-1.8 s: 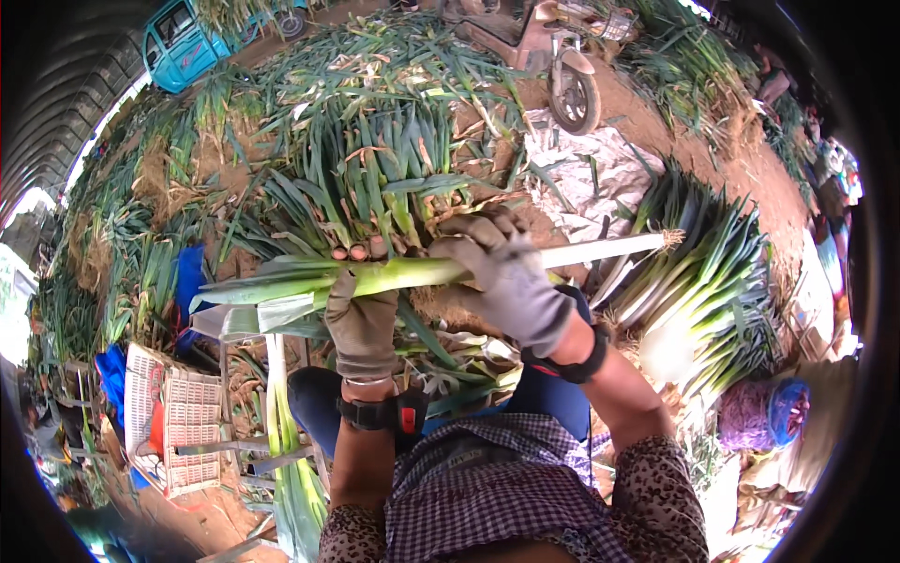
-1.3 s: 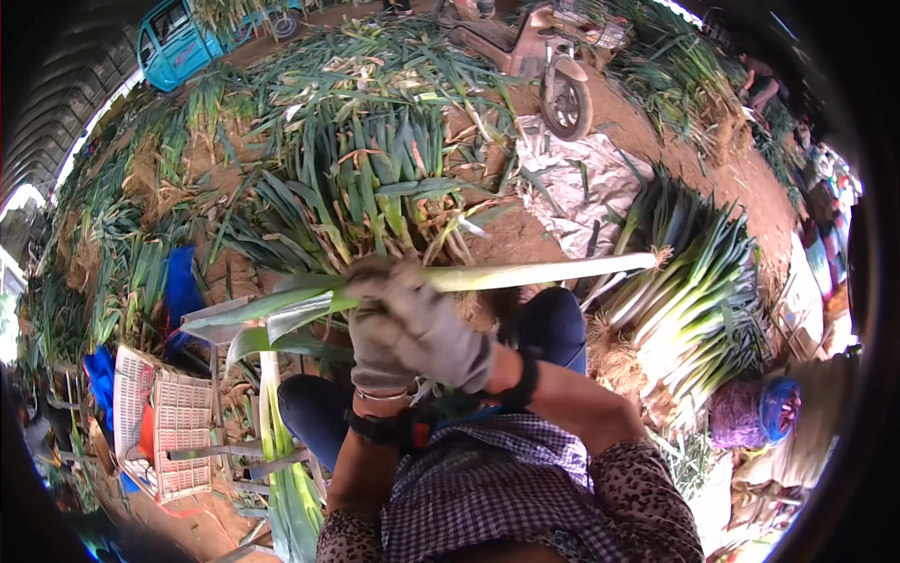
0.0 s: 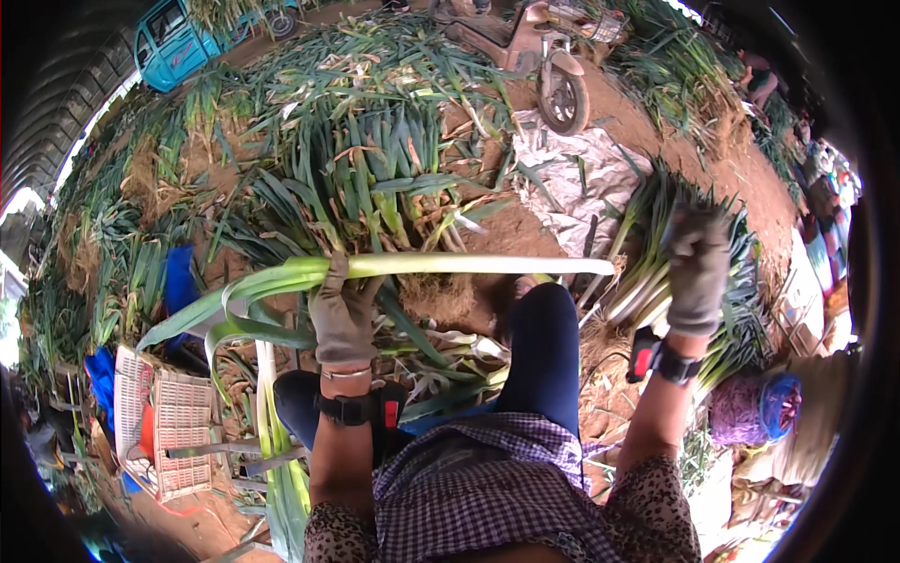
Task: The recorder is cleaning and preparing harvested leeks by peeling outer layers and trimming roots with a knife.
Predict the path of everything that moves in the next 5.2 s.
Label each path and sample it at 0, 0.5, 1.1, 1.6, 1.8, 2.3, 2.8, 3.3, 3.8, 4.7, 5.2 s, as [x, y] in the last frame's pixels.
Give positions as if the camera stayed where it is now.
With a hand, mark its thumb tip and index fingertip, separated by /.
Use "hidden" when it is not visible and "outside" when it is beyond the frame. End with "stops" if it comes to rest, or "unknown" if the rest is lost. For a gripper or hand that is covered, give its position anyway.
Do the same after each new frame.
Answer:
long peeled leek: [394, 263] [426, 240] [451, 238] [474, 250] [455, 248] [503, 228] [707, 299] [648, 271] [648, 271] [621, 246] [617, 228]
left hand: [330, 257]/[331, 254] [337, 249]/[350, 243] [352, 260]/[365, 248] [354, 253]/[374, 245] [342, 244]/[362, 236] [540, 179]/[532, 176] [569, 254]/[568, 251] [402, 281]/[402, 281] [384, 300]/[388, 305] [406, 294]/[408, 302] [386, 296]/[390, 304]
right hand: [670, 222]/[666, 219] [462, 253]/[447, 263] [471, 253]/[456, 254] [639, 260]/[654, 243] [672, 297]/[669, 291] [583, 351]/[603, 328] [642, 332]/[638, 332] [615, 325]/[611, 332] [598, 326]/[598, 325] [569, 309]/[571, 309] [603, 301]/[599, 296]

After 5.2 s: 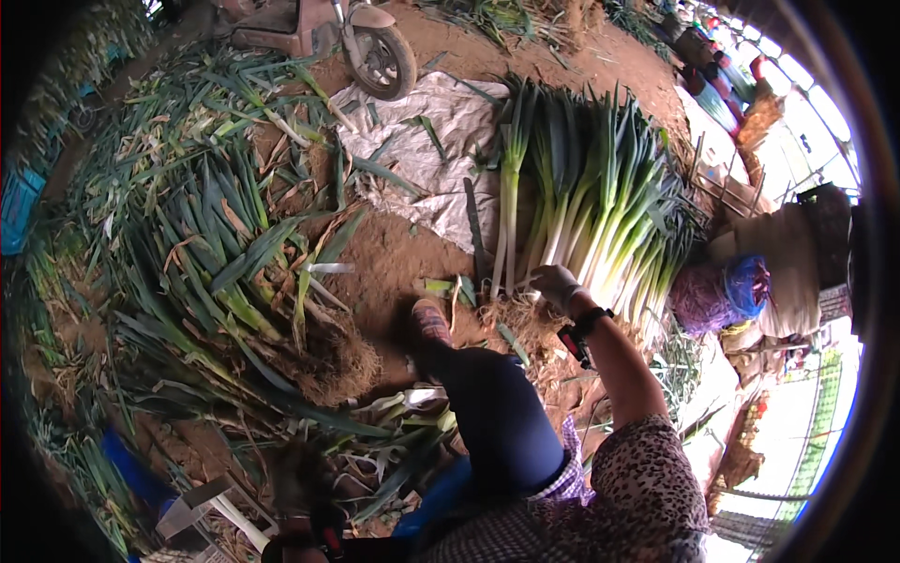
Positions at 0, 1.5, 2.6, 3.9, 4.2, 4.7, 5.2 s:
long peeled leek: [512, 194] [508, 190] [476, 160] [465, 167] stops
left hand: [293, 440]/[302, 444] [340, 370]/[346, 375] [322, 416]/[329, 416] [201, 516]/[202, 501] [193, 504]/[198, 488] stops
right hand: [528, 288]/[521, 283] [490, 267]/[502, 264] [469, 209]/[473, 203] [268, 422]/[273, 411] [260, 396]/[261, 380] [266, 392]/[266, 373] [260, 394]/[267, 385]

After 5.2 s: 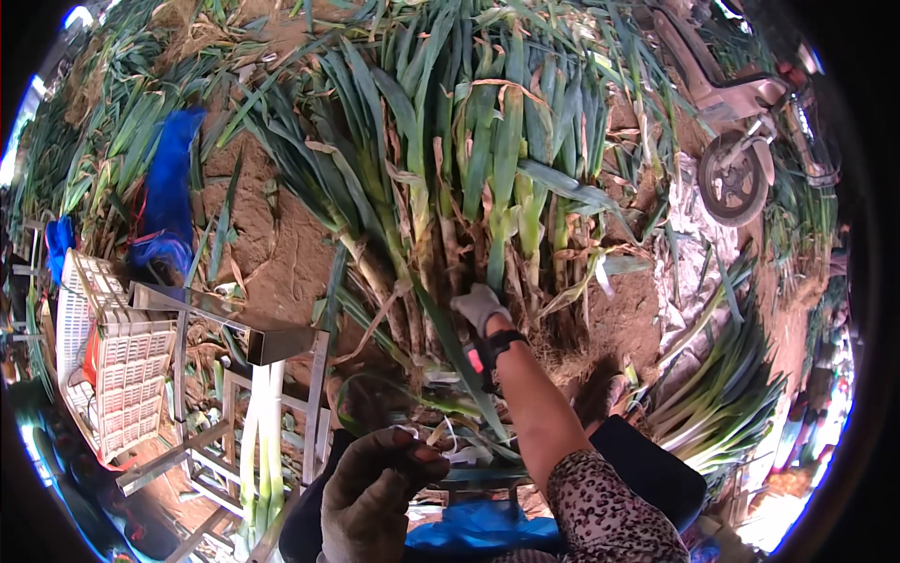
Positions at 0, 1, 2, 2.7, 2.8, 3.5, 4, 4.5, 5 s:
thick leek with broad green leaves: [457, 232] outside outside [427, 520] [428, 522] [420, 532] [423, 531] outside outside
left hand: [386, 456]/[398, 423] [436, 385]/[462, 359] [420, 436]/[440, 410] [409, 391]/[410, 370] [401, 401]/[400, 378] [388, 403]/[381, 357] [391, 421]/[390, 379] [398, 409]/[393, 368] [412, 386]/[399, 355]
right hand: [444, 301]/[452, 297] [571, 562]/[564, 539] [429, 467]/[439, 418] [533, 489]/[547, 453] [466, 478]/[492, 427] [553, 497]/[550, 480] [506, 530]/[511, 516] [505, 517]/[505, 500] [484, 537]/[497, 496]

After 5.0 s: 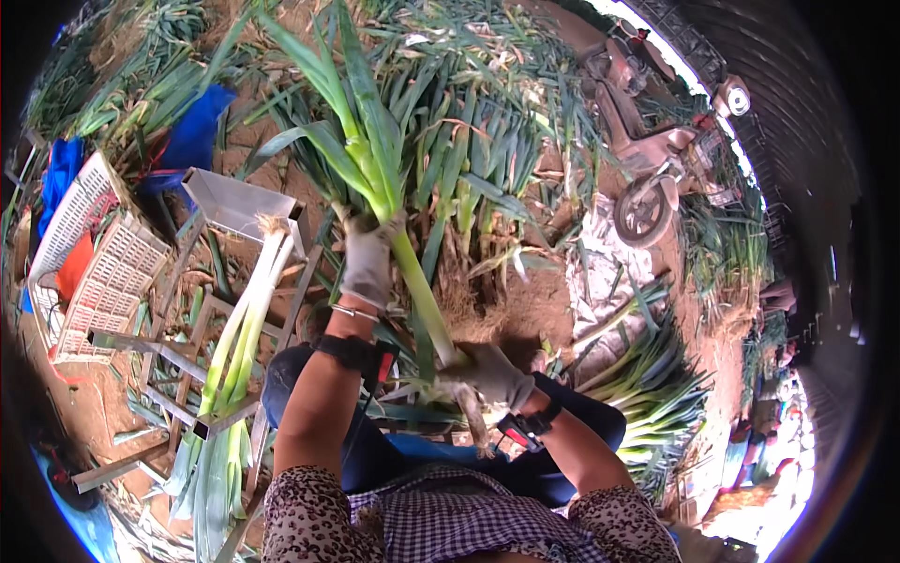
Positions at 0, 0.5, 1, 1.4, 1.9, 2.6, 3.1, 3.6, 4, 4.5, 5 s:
thick leek with broad green leaves: [404, 253] [381, 249] [398, 266] [380, 253] [372, 271] [401, 255] [390, 251] [393, 250] [444, 241] [492, 284] [502, 289]
left hand: [390, 223]/[384, 213] [393, 239]/[384, 235] [395, 237]/[386, 235] [374, 222]/[373, 222] [379, 251]/[374, 252] [410, 237]/[406, 240] [404, 234]/[399, 241] [402, 234]/[399, 238] [446, 231]/[452, 232] [471, 258]/[475, 259] [480, 263]/[484, 257]
right hand: [428, 370]/[435, 353] [481, 398]/[478, 401] [528, 456]/[528, 452] [517, 419]/[532, 380] [445, 392]/[447, 395] [493, 404]/[503, 372] [486, 410]/[483, 387] [485, 381]/[478, 360] [524, 383]/[529, 355] [645, 382]/[624, 389] [606, 361]/[588, 364]

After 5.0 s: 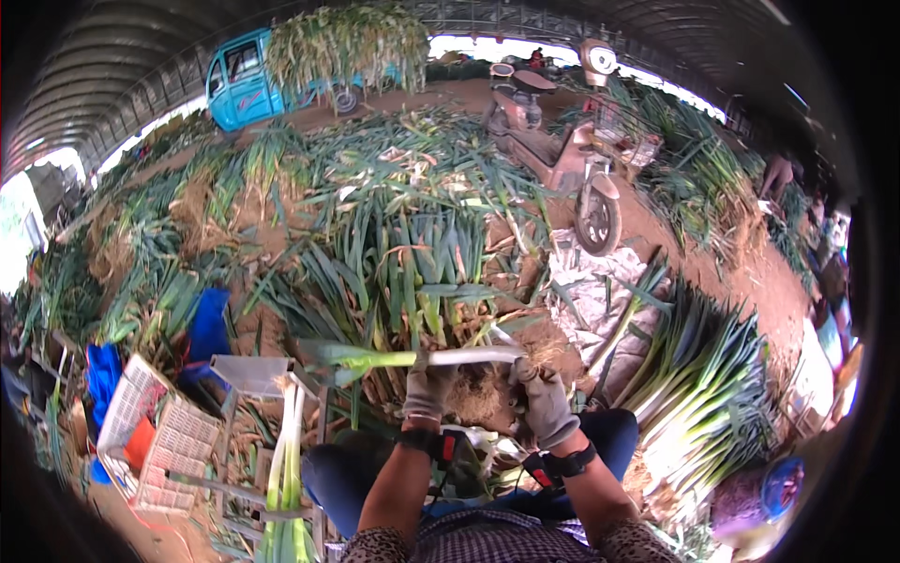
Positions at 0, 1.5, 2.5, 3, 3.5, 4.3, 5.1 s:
thick leek with broad green leaves: [419, 359] [408, 384] [436, 372] [482, 301] [256, 286] [126, 458] [288, 479]
left hand: [415, 348]/[417, 343] [399, 371]/[401, 372] [440, 355]/[448, 353] [452, 368]/[456, 340] [267, 321]/[267, 294] [122, 514]/[116, 507] [256, 526]/[244, 516]
right hand: [509, 373]/[501, 382] [468, 413]/[468, 395] [523, 409]/[523, 408] [470, 273]/[464, 262] [473, 427]/[470, 403] [392, 442]/[388, 436] [380, 469]/[381, 465]

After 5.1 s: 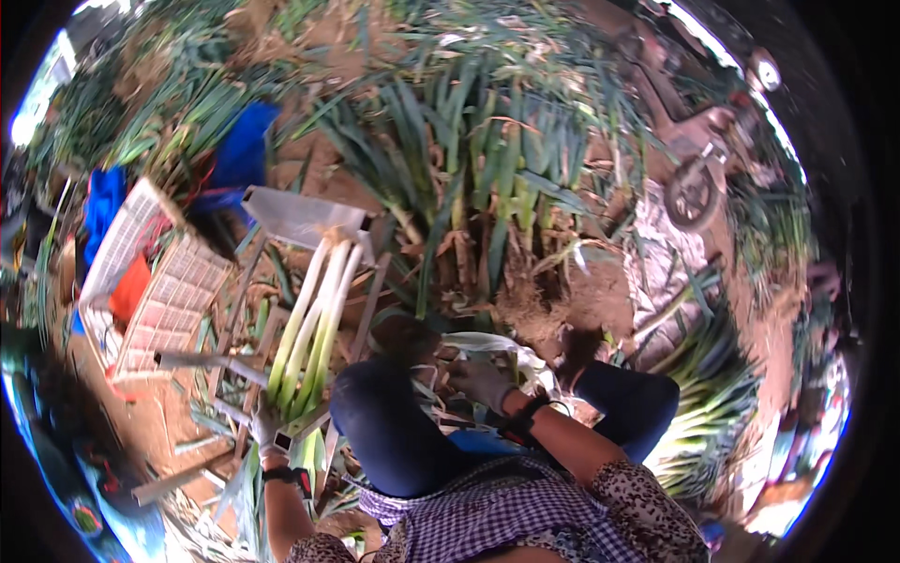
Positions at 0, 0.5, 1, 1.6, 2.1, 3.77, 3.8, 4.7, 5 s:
unpeeled leek with muddy brown stem: hidden [490, 221] [490, 221] [490, 221] [489, 217] [529, 245] [528, 251] outside hidden
left hand: [263, 401]/[251, 386] [403, 248]/[404, 223] [472, 224]/[472, 224] [473, 230]/[472, 231] [432, 245]/[435, 243] [490, 234]/[492, 229] [489, 231]/[492, 225] [536, 262]/[530, 225] [524, 257]/[512, 241]
right hand: [448, 379]/[446, 370] [480, 317]/[480, 311] [465, 270]/[462, 268] [475, 256]/[489, 245] [473, 243]/[490, 228] [574, 354]/[569, 352] [579, 363]/[573, 362] [573, 137]/[575, 129] [517, 250]/[530, 241]

